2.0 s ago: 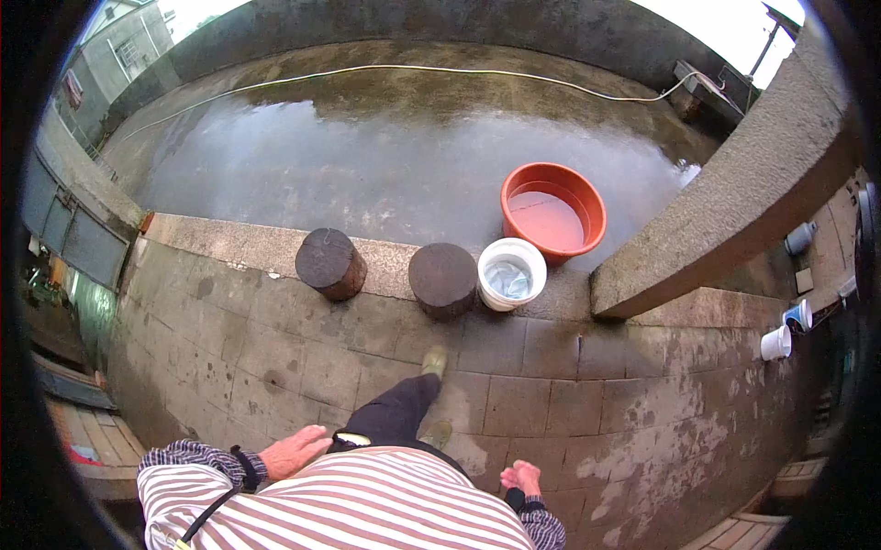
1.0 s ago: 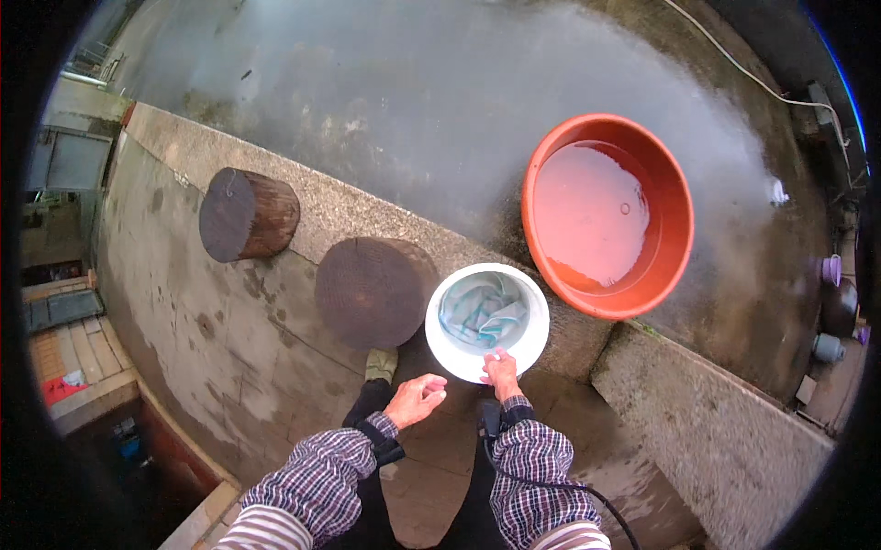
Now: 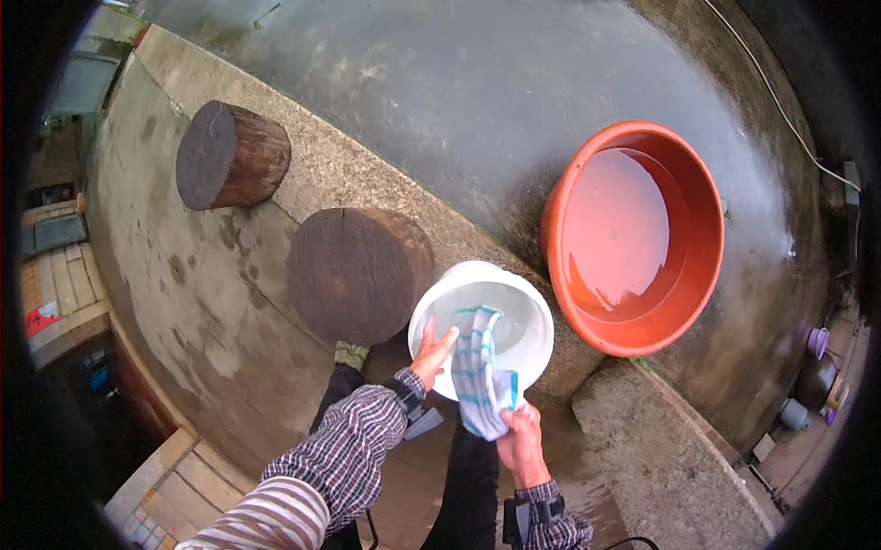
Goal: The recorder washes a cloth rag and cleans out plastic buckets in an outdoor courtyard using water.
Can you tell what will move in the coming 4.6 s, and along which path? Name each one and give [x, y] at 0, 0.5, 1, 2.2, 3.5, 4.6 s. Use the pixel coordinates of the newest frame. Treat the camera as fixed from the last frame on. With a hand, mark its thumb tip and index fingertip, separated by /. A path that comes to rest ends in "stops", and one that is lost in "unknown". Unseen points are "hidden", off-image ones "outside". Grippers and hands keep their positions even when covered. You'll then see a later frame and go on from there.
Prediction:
blue and white striped rag: [480, 374] [466, 348] [463, 309] [459, 355] [458, 377] [458, 316]
left hand: [458, 330]/[437, 322] [464, 361]/[471, 364] [437, 327]/[416, 319] [453, 348]/[464, 347] [459, 344]/[461, 338] [446, 341]/[429, 329]
right hand: [504, 411]/[495, 392] [456, 366]/[466, 354] [473, 324]/[504, 303] [447, 361]/[456, 360] [457, 414]/[456, 391] [484, 334]/[494, 322]

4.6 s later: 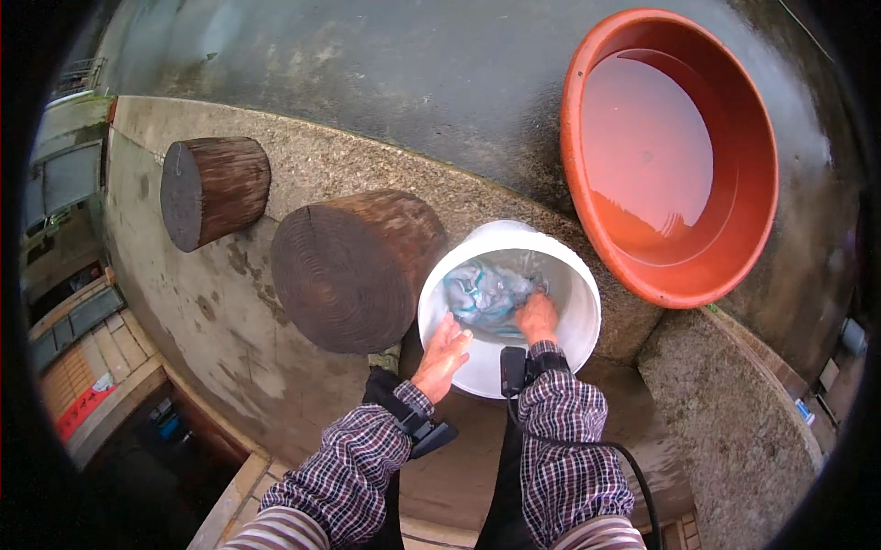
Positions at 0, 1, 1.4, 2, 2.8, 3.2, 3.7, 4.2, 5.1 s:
blue and white striped rag: [486, 293] [489, 325] [494, 283] [487, 415] [505, 387] [506, 395] [505, 343] [484, 398] [506, 404]
left hand: [466, 333]/[449, 318] [466, 316]/[457, 300] [468, 332]/[463, 323] [484, 337]/[501, 342] [492, 391]/[508, 375] [492, 379]/[511, 374] [504, 379]/[486, 355] [466, 355]/[473, 352] [485, 361]/[484, 363]
right hand: [520, 308]/[530, 291] [517, 347]/[520, 331] [522, 308]/[524, 293] [496, 507]/[477, 503] [542, 325]/[528, 300] [540, 334]/[528, 327] [502, 315]/[508, 306] [495, 378]/[505, 364] [547, 374]/[539, 369]

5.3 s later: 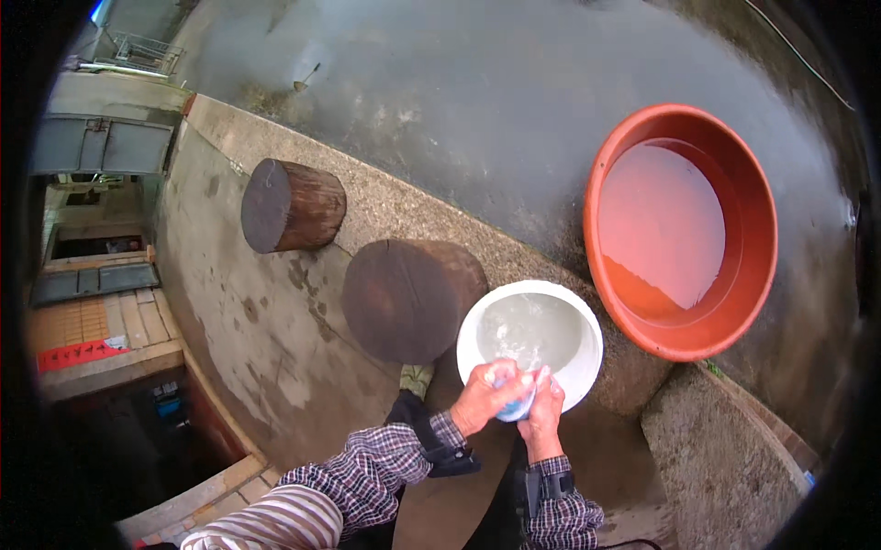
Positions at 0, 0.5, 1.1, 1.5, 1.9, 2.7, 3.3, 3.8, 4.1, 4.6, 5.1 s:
blue and white striped rag: [512, 399] hidden hidden hidden [490, 392] [397, 332] [404, 331] [404, 331] [404, 331] [404, 331] hidden
left hand: [524, 380]/[520, 391] [538, 416]/[543, 396] [545, 436]/[536, 428] [540, 448]/[536, 439] [472, 392]/[466, 361] [368, 317]/[361, 302] [322, 382]/[329, 379] [304, 401]/[310, 394] [372, 490]/[375, 481] [489, 545]/[487, 533] outside
right hand: [546, 371]/[533, 375] [518, 363]/[508, 366] [508, 357]/[496, 358] [511, 362]/[496, 361] [513, 403]/[511, 389] [438, 383]/[449, 352] [526, 471]/[560, 443] outside outside outside outside

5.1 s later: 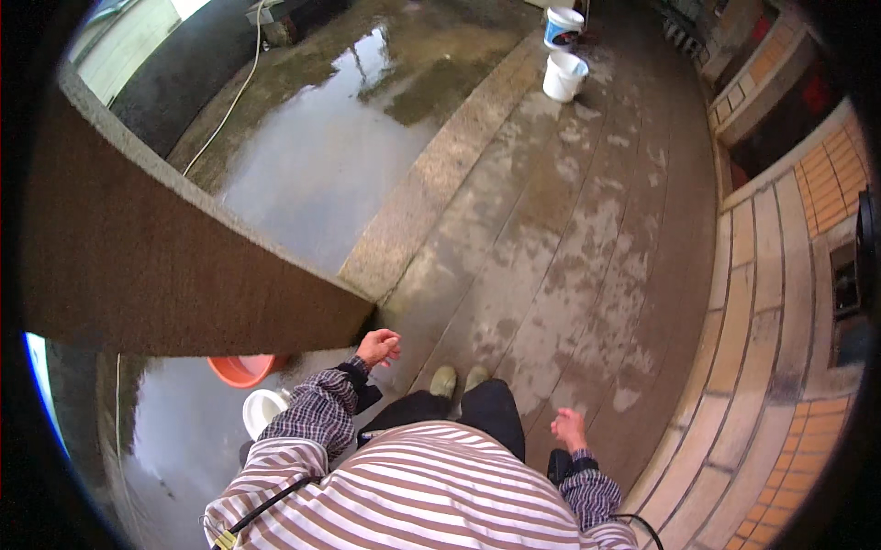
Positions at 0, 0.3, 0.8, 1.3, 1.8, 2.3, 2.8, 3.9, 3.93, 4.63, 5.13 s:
white plastic bucket: [564, 77] [564, 77] [564, 77] [564, 77] [564, 77] [564, 77] [564, 77] [565, 74] [565, 73] [567, 46] [582, 39]
faded light blue rag: [580, 67] [580, 67] [580, 67] [580, 67] [580, 67] [580, 67] [580, 67] [582, 74] [582, 73] [590, 40] [588, 37]
left hand: [396, 339]/[399, 339] [416, 293]/[418, 296] [421, 237]/[421, 242] [485, 115]/[484, 120] [520, 87]/[519, 92] [530, 68]/[530, 72] [557, 72]/[556, 76] [561, 91]/[555, 93] [560, 91]/[555, 93] [559, 68]/[556, 71] [575, 53]/[569, 53]
right hand: [558, 417]/[558, 410] [573, 376]/[571, 371] [591, 226]/[588, 220] [609, 193]/[606, 193] [624, 155]/[622, 154] [609, 97]/[607, 99] [599, 76]/[597, 77] [587, 83]/[589, 86] [587, 81]/[590, 85] [585, 37]/[583, 41] [589, 39]/[585, 30]

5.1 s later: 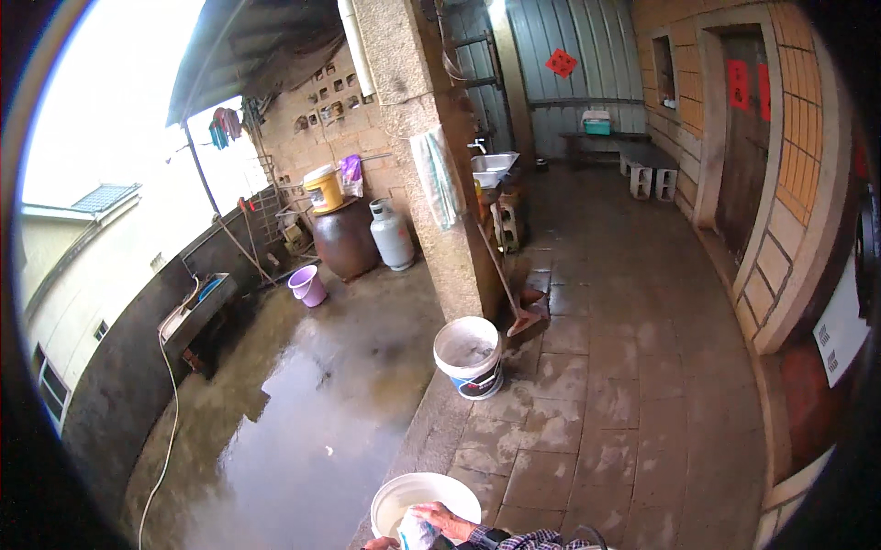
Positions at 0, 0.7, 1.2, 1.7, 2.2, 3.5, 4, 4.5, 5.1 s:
white plastic bucket: [424, 510] [432, 510] [429, 518] [421, 524] [391, 542] outside hidden hidden hidden
faded light blue rag: [417, 531] [430, 523] [433, 530] [437, 533] outside outside outside hidden hidden
left hand: outside/[396, 546] outside/[406, 543] outside outside outside outside unknown
right hand: [427, 523]/[412, 512] [437, 522]/[426, 503] [427, 516]/[425, 516] [425, 522]/[423, 518] [401, 538]/[399, 533] outside outside unknown

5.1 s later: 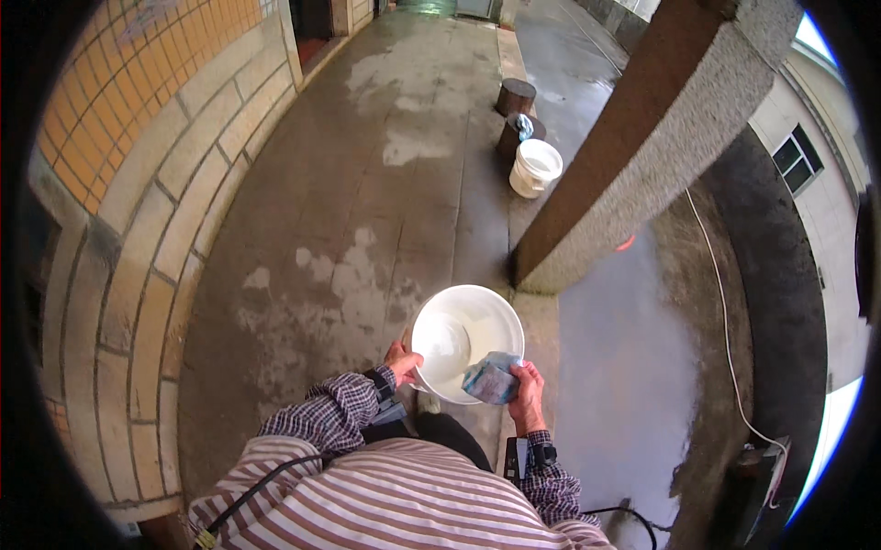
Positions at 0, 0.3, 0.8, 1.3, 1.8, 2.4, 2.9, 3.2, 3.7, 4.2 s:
white plastic bucket: [467, 344] [428, 234] [481, 151] [529, 133] [557, 130] [549, 123] [565, 114] [591, 117] [610, 162] [607, 194]
faded light blue rag: [491, 378] [431, 251] [472, 159] [523, 124] [553, 127] [584, 112] [602, 126] [605, 134] [593, 169] [582, 180]
left hand: [420, 361]/[410, 352] [387, 261]/[377, 256] [447, 160]/[440, 161] [505, 127]/[497, 128] [536, 118]/[531, 123] [532, 107]/[528, 110] [550, 97]/[547, 97] [582, 106]/[579, 105] [611, 165]/[612, 160] [589, 197]/[599, 193]
right hand: [513, 367]/[513, 364] [451, 243]/[452, 241] [484, 153]/[484, 156] [528, 123]/[528, 125] [559, 128]/[560, 131] [595, 116]/[595, 118] [619, 129]/[618, 132] [614, 134]/[614, 137] [600, 170]/[599, 172] [591, 180]/[587, 184]

